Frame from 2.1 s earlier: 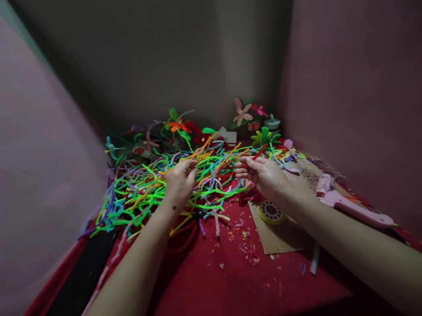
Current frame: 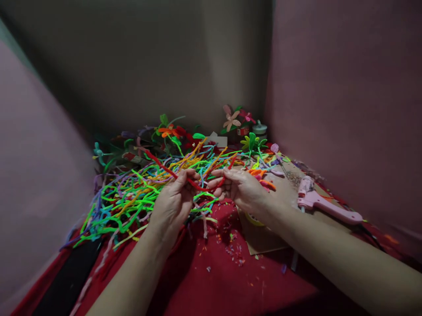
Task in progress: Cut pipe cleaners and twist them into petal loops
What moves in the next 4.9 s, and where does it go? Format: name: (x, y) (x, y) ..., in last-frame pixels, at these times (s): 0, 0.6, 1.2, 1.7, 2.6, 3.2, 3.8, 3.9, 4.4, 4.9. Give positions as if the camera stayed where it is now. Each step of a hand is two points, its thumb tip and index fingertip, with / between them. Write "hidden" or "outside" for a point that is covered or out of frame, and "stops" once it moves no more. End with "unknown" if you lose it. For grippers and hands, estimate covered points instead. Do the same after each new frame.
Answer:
red pipe cleaner: (200, 189) (198, 182) (192, 178) (196, 179) (197, 205) (207, 221) (204, 207) (203, 200) (191, 210) (198, 202)
left hand: (185, 169)/(190, 171) (153, 173)/(163, 169) (169, 177)/(171, 177) (158, 178)/(164, 177) (167, 177)/(176, 176) (198, 189)/(198, 182) (195, 184)/(199, 190) (186, 180)/(192, 186) (175, 178)/(181, 187) (188, 181)/(192, 186)
right hand: (223, 169)/(214, 174) (223, 174)/(220, 172) (228, 170)/(228, 172) (229, 167)/(228, 170) (214, 187)/(214, 185) (208, 193)/(207, 198) (205, 203)/(206, 210) (204, 206)/(204, 209) (204, 206)/(204, 216) (204, 202)/(205, 204)

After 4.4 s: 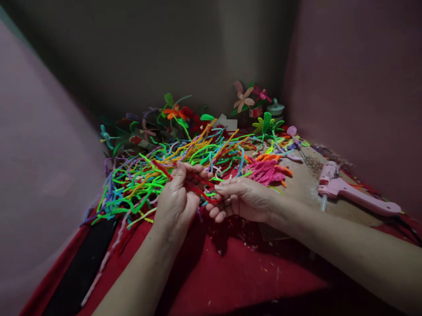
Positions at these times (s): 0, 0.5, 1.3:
red pipe cleaner: (201, 193) (209, 185) (210, 173)
left hand: (183, 160)/(190, 169) (197, 163)/(201, 168) (191, 166)/(193, 167)
right hand: (214, 189)/(215, 200) (214, 186)/(215, 187) (224, 173)/(236, 181)

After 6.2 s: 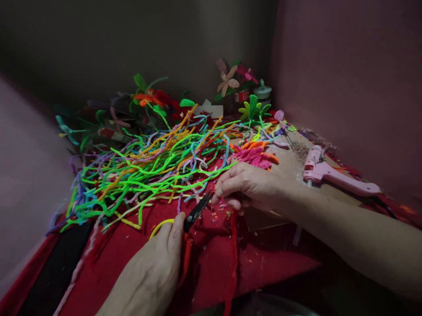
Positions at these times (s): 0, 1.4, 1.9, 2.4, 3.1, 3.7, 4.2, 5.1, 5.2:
red pipe cleaner: (234, 239) (232, 240) (237, 241) (242, 243) (239, 242) (238, 243) (235, 242) (234, 242) (233, 240)
scissors with red and yellow handles: (188, 224) hidden (180, 232) (181, 234) (183, 232) (184, 230) (185, 227) (167, 194) (175, 189)
right hand: (218, 198)/(215, 205) (215, 200)/(218, 208) (215, 202)/(218, 211) (215, 205)/(218, 213) (216, 205)/(220, 211) (215, 204)/(215, 209) (212, 205)/(219, 211) (210, 202)/(216, 206) (211, 203)/(216, 207)

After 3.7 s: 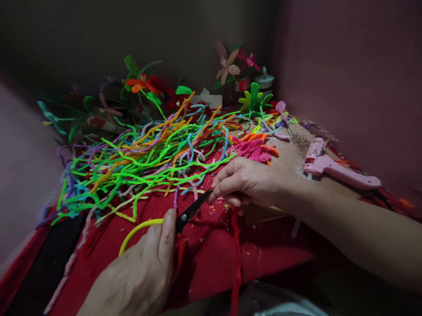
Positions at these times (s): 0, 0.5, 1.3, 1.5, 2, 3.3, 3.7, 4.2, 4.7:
red pipe cleaner: (237, 237) (234, 236) (232, 236) (231, 234) (221, 238) (221, 237) (221, 235) (225, 226) (226, 225)
scissors with red and yellow handles: (180, 223) (181, 220) (162, 187) (170, 181) (160, 180) (170, 181) (172, 180) (177, 191) (182, 195)
left hand: (155, 253)/(173, 218) (166, 237)/(177, 205) (181, 203)/(168, 177) (190, 203)/(178, 174) (184, 200)/(178, 174) (190, 201)/(189, 180) (192, 199)/(188, 178) (176, 208)/(180, 186) (173, 208)/(182, 186)
right hand: (213, 197)/(213, 202) (210, 197)/(217, 204) (208, 195)/(213, 199) (208, 196)/(214, 200) (199, 201)/(208, 211) (201, 201)/(200, 201) (205, 196)/(198, 197) (206, 179)/(205, 179) (206, 179)/(208, 178)

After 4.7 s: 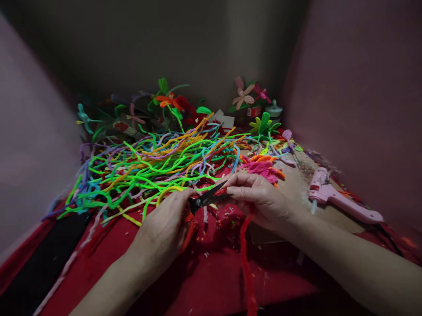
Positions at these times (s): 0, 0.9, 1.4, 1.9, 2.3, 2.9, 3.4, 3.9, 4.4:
red pipe cleaner: (243, 237) (240, 238) (238, 239) (241, 241) (243, 254) (229, 256) (231, 256) (231, 238) (231, 239)
scissors with red and yellow handles: (194, 205) (195, 206) (196, 207) (176, 197) (195, 204) (188, 208) (193, 201) (194, 203) (196, 206)
left hand: (185, 216)/(196, 195) (186, 215)/(197, 196) (185, 216)/(197, 199) (191, 207)/(186, 186) (214, 224)/(206, 198) (209, 220)/(204, 197) (214, 219)/(208, 202) (188, 216)/(196, 193) (188, 218)/(198, 196)
right hand: (226, 192)/(228, 191) (226, 195)/(227, 192) (225, 195)/(228, 192) (223, 199)/(220, 198) (219, 216)/(215, 217) (216, 216)/(214, 214) (217, 216)/(217, 216) (222, 193)/(227, 198) (224, 195)/(223, 196)

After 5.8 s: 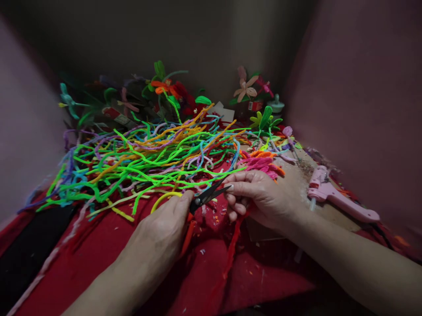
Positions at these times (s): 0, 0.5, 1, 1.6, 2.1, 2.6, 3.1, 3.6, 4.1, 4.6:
red pipe cleaner: (234, 241) (234, 240) (233, 240) (230, 241) (235, 252) (220, 248) (223, 242) (226, 236) (225, 240) (221, 240)
scissors with red and yellow handles: (194, 204) (195, 204) (195, 206) (194, 205) (184, 203) (185, 207) (189, 202) (191, 204) (192, 207) (195, 208)
left hand: (182, 217)/(195, 196) (180, 215)/(195, 195) (179, 218)/(193, 199) (181, 220)/(194, 198) (203, 219)/(198, 199) (200, 223)/(198, 200) (180, 216)/(192, 189) (179, 217)/(191, 198) (180, 219)/(194, 197) (182, 220)/(195, 198)
right hand: (224, 190)/(224, 192) (224, 189)/(225, 193) (223, 192)/(226, 197) (222, 191)/(224, 195) (220, 209)/(215, 207) (214, 206)/(211, 206) (216, 197)/(219, 199) (222, 195)/(220, 193) (221, 193)/(221, 195) (220, 195)/(221, 199)

